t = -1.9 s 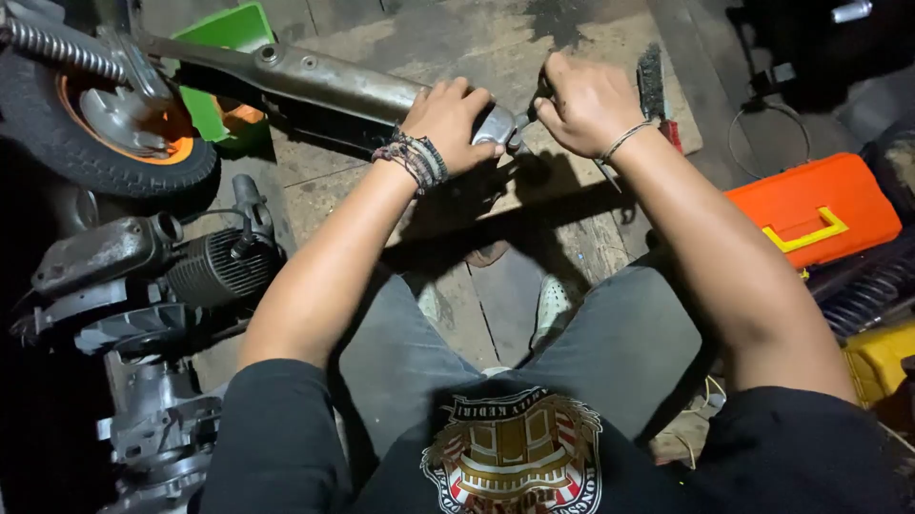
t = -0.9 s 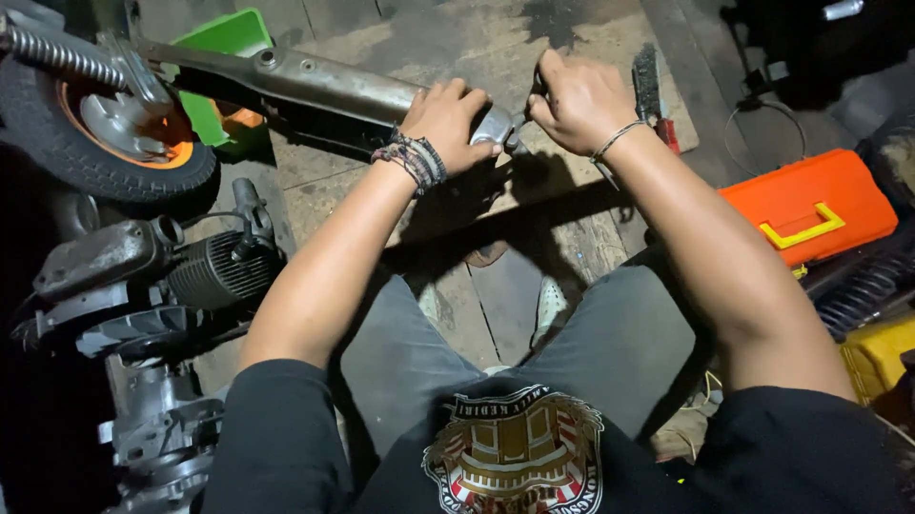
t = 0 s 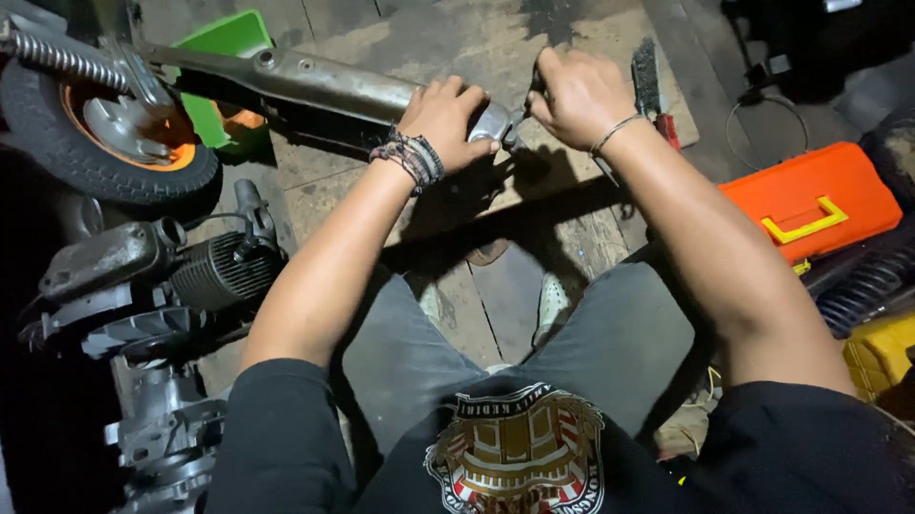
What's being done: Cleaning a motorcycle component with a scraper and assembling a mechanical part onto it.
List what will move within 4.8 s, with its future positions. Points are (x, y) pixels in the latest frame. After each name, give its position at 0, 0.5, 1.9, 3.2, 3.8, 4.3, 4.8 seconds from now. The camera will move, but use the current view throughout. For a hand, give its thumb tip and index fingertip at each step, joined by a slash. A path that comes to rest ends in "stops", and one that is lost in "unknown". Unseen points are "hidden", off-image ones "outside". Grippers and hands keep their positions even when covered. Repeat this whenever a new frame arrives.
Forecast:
right hand: (534, 94)/(555, 80) (530, 93)/(553, 77) (523, 112)/(538, 94) (537, 105)/(550, 88) (529, 105)/(546, 92) (528, 105)/(540, 92) (533, 92)/(542, 88)

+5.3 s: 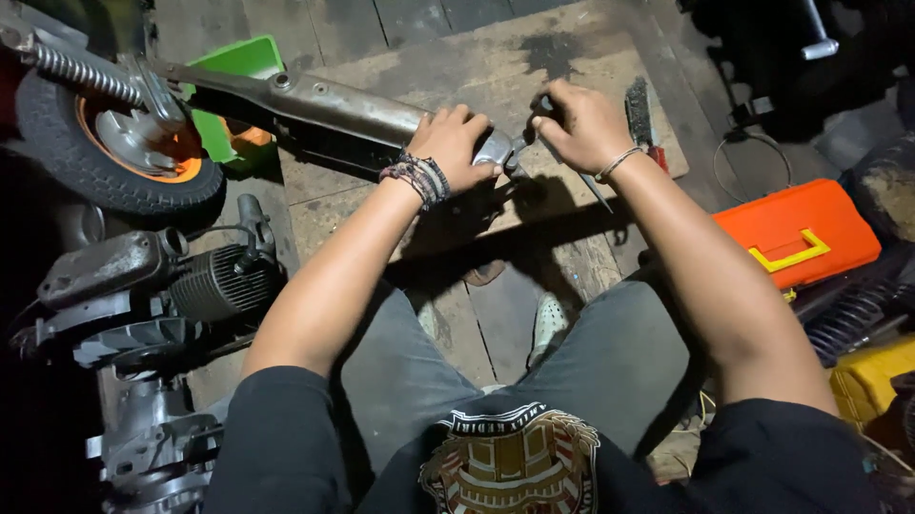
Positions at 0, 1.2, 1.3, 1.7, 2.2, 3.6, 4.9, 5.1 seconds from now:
dark rolled piece of sandpaper: (542, 109) (539, 109) (535, 116) (539, 115) (539, 120) (536, 117) (594, 63) (604, 75)
right hand: (536, 119)/(540, 105) (536, 119)/(543, 104) (532, 129)/(534, 103) (534, 125)/(536, 100) (539, 128)/(548, 109) (534, 127)/(545, 112) (592, 69)/(591, 54) (600, 72)/(601, 70)

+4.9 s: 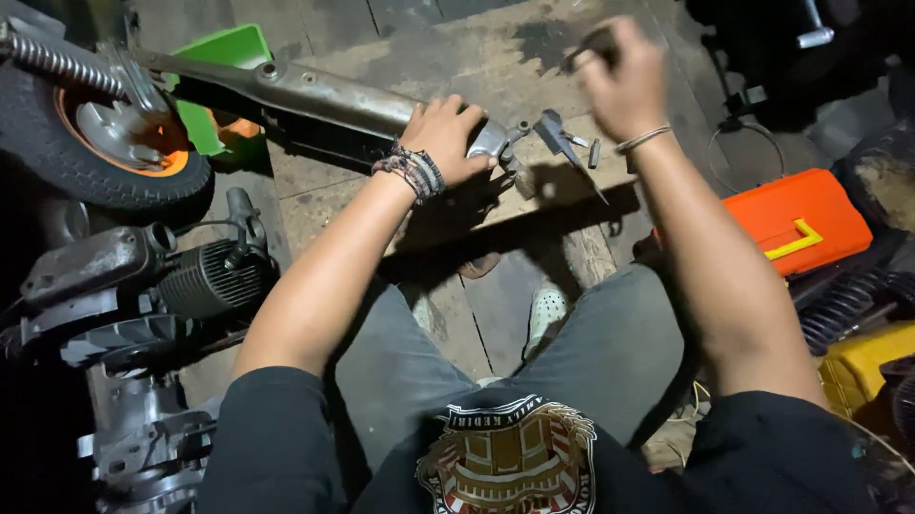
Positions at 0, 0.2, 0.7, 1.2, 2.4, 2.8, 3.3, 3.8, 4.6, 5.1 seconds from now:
dark rolled piece of sandpaper: (590, 51) (600, 63) (591, 85) (564, 132) hidden hidden hidden hidden hidden hidden
yellow-handled paintbrush: (519, 173) (519, 173) (519, 173) (519, 173) (587, 85) (566, 77) (553, 83) (564, 78) (572, 78) (560, 81)
right hand: (588, 57)/(587, 42) (597, 60)/(598, 58) (583, 89)/(586, 93) (550, 143)/(566, 122) (561, 113)/(566, 113) (551, 97)/(555, 82) (547, 106)/(548, 101) (549, 93)/(549, 75) (581, 92)/(574, 71) (542, 97)/(540, 90)

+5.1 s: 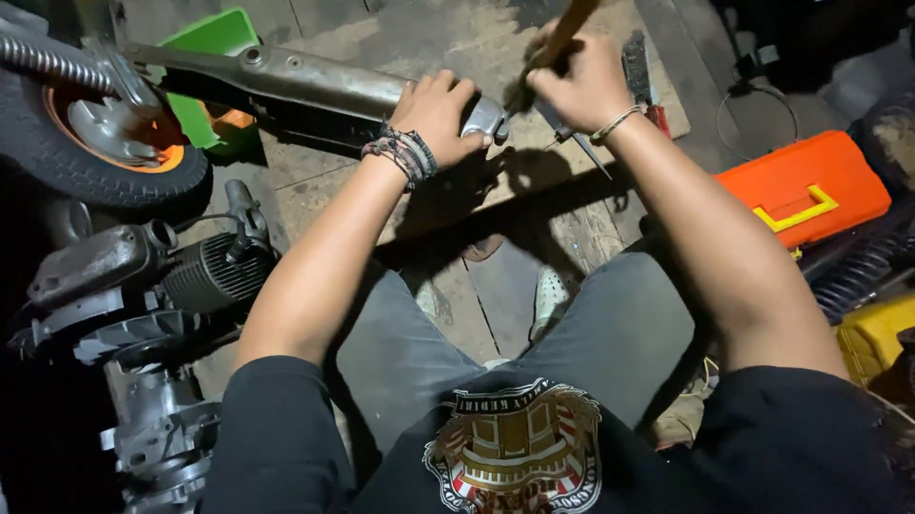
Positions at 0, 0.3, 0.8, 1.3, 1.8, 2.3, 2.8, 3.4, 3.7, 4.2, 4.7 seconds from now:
long metal motorcycle fork: (332, 90) (332, 90) (332, 90) (332, 90) (332, 90) (332, 90) (341, 103) (329, 95) (328, 92) (315, 97) (324, 143)
yellow-handled paintbrush: (550, 51) (547, 57) (560, 40) (586, 47) (555, 106) (611, 65) (604, 76) (597, 87) stops
left hand: (489, 139)/(472, 96) (488, 138)/(469, 93) (490, 140)/(472, 96) (490, 136)/(472, 94) (489, 139)/(471, 97) (490, 140)/(477, 72) (339, 101)/(318, 105) (374, 165)/(372, 152) (379, 162)/(367, 150) (393, 174)/(361, 159) (402, 221)/(375, 169)
right hand: (533, 71)/(531, 63) (545, 50)/(545, 46) (544, 60)/(552, 60) (574, 55)/(579, 52) (533, 118)/(544, 115) (588, 91)/(603, 95) (526, 50)/(534, 26) (468, 178)/(424, 96) (469, 172)/(423, 105) (453, 130)/(424, 74) (498, 96)/(481, 55)

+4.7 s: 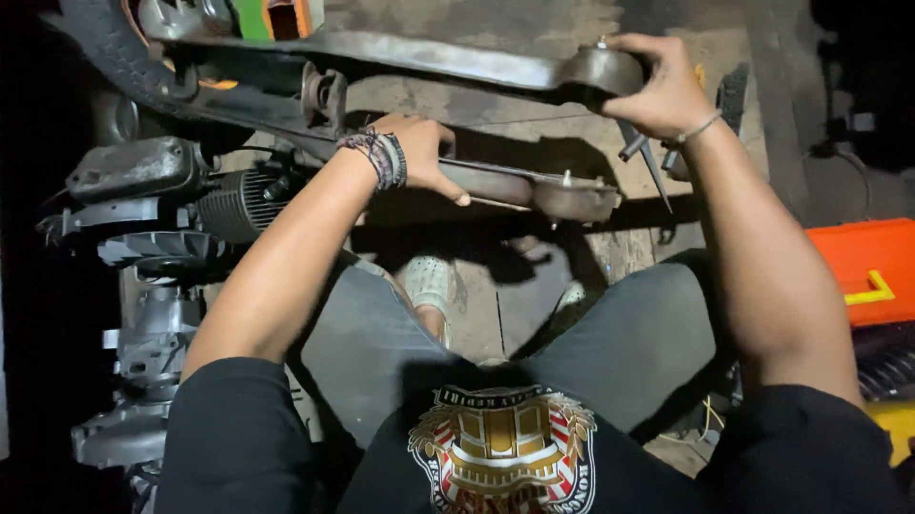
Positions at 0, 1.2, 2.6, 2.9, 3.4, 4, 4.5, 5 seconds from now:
long metal motorcycle fork: (407, 107) (436, 158) (432, 92) (436, 97) (441, 84) stops
dark rolled piece of sandpaper: hidden hidden hidden hidden hidden hidden (770, 105) (731, 125)
left hand: (467, 206)/(448, 145) (499, 170)/(472, 139) (541, 138)/(546, 73) (554, 150)/(604, 37) (568, 129)/(618, 31) (570, 140)/(628, 31) stops
right hand: (599, 101)/(594, 52) (591, 99)/(597, 100) (691, 43)/(688, 49) (729, 128)/(733, 129) (714, 140)/(730, 128) (666, 153)/(654, 142) (760, 111)/(801, 109) (731, 133)/(743, 106)

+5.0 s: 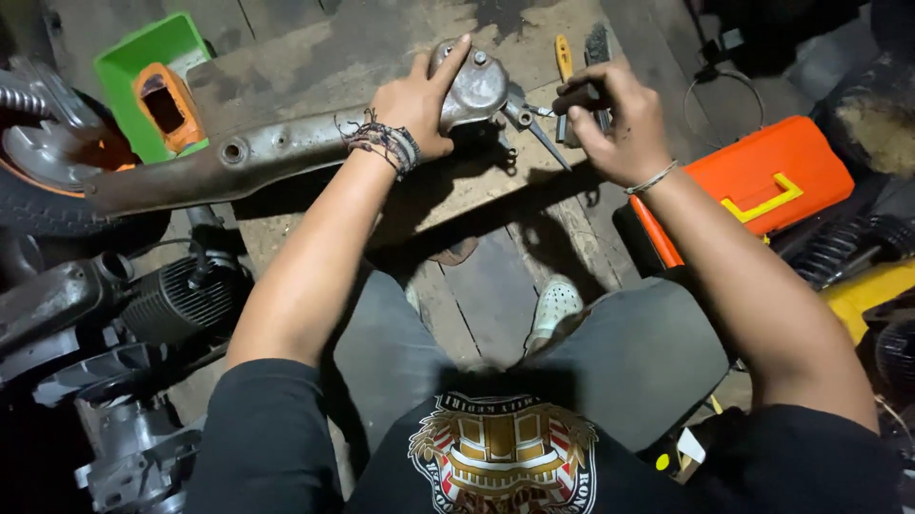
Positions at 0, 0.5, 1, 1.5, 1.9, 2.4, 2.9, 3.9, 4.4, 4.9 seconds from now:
dark rolled piece of sandpaper: (575, 100) (540, 98) (530, 114) (534, 102) (541, 97) (546, 95) (536, 102) (533, 104) (567, 68) (552, 97)
right hand: (578, 107)/(578, 80) (548, 106)/(539, 82) (543, 125)/(530, 97) (533, 114)/(534, 89) (543, 107)/(540, 86) (545, 99)/(541, 79) (541, 110)/(535, 86) (538, 114)/(531, 88) (564, 76)/(567, 56) (553, 102)/(540, 83)

